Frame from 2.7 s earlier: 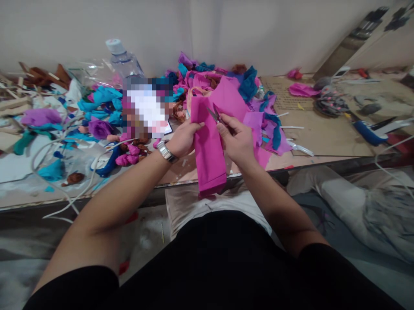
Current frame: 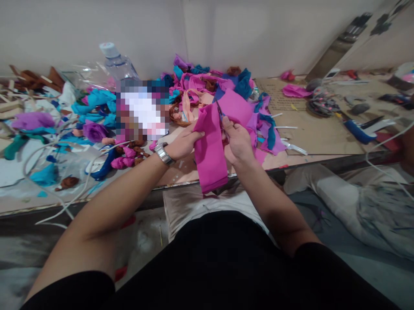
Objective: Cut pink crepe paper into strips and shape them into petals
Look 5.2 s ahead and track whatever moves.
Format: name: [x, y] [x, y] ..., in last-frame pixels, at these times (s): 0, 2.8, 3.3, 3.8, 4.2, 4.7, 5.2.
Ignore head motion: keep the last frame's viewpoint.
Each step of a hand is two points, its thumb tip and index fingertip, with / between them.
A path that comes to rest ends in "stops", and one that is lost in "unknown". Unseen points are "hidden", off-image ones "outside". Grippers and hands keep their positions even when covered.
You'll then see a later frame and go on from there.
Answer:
folded pink crepe paper sheet: [210, 148] hidden [226, 81] stops
long pink crepe paper strip: [237, 109] [237, 109] [237, 109] [241, 128] [242, 126] [213, 55] [200, 78]
left hand: [205, 134]/[207, 130] [200, 119]/[201, 114] [203, 117]/[204, 122] [199, 123]/[200, 128] [197, 130]/[198, 135] [197, 143]/[195, 119] [178, 130]/[173, 109]

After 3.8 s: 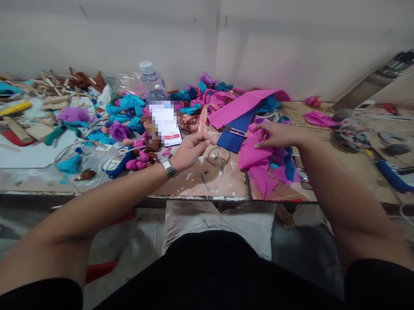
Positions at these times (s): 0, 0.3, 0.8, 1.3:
long pink crepe paper strip: [256, 155] [256, 151] [239, 112] [221, 118]
left hand: [213, 142]/[213, 146] [210, 148]/[211, 151] [208, 161]/[210, 137] [192, 146]/[191, 125]
right hand: [255, 147]/[253, 133] [254, 152]/[247, 146] [255, 133]/[250, 128] [242, 131]/[238, 131]

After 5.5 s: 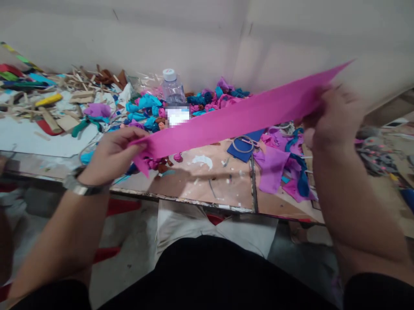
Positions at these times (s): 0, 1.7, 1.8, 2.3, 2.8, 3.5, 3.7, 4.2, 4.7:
long pink crepe paper strip: [239, 118] [172, 147] [178, 152] stops
left hand: [150, 143]/[149, 142] [206, 169]/[206, 160] [224, 183]/[228, 168] [237, 192]/[241, 175] [237, 190]/[239, 172] [236, 189]/[238, 169] stops
right hand: [323, 85]/[312, 103] [237, 167]/[243, 171] [236, 163]/[241, 168] [234, 160]/[237, 163] [237, 162]/[235, 157] [244, 161]/[238, 161] [242, 161]/[237, 161] stops

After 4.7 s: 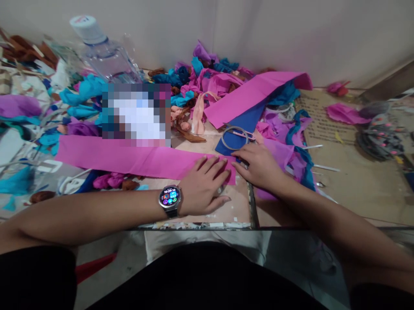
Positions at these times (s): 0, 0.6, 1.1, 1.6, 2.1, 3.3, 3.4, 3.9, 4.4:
right hand: [233, 162]/[231, 157] [233, 161]/[226, 160] [232, 158]/[227, 151] [231, 164]/[235, 165] [230, 164]/[230, 164] [232, 165]/[227, 165] [234, 164]/[226, 165] [237, 163]/[228, 166] [239, 164]/[231, 168]

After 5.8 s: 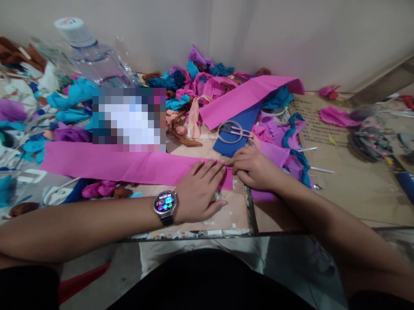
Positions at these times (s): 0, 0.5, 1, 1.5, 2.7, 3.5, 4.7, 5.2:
right hand: [237, 168]/[232, 176] [237, 169]/[230, 176] [236, 168]/[223, 172] [238, 169]/[228, 174] [235, 167]/[222, 169] stops

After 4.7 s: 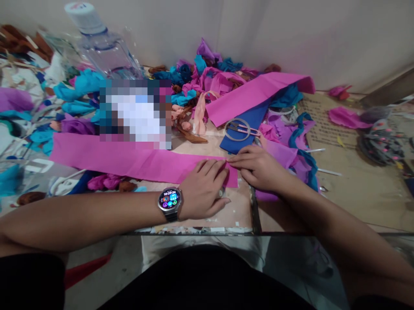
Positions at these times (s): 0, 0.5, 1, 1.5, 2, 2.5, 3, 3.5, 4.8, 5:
right hand: [241, 167]/[225, 165] [242, 166]/[226, 164] [244, 163]/[236, 169] [242, 169]/[228, 170] [242, 170]/[229, 171] [242, 169]/[232, 171] [242, 170]/[230, 171] [241, 170]/[230, 171] [246, 168]/[232, 163] [245, 167]/[232, 162]

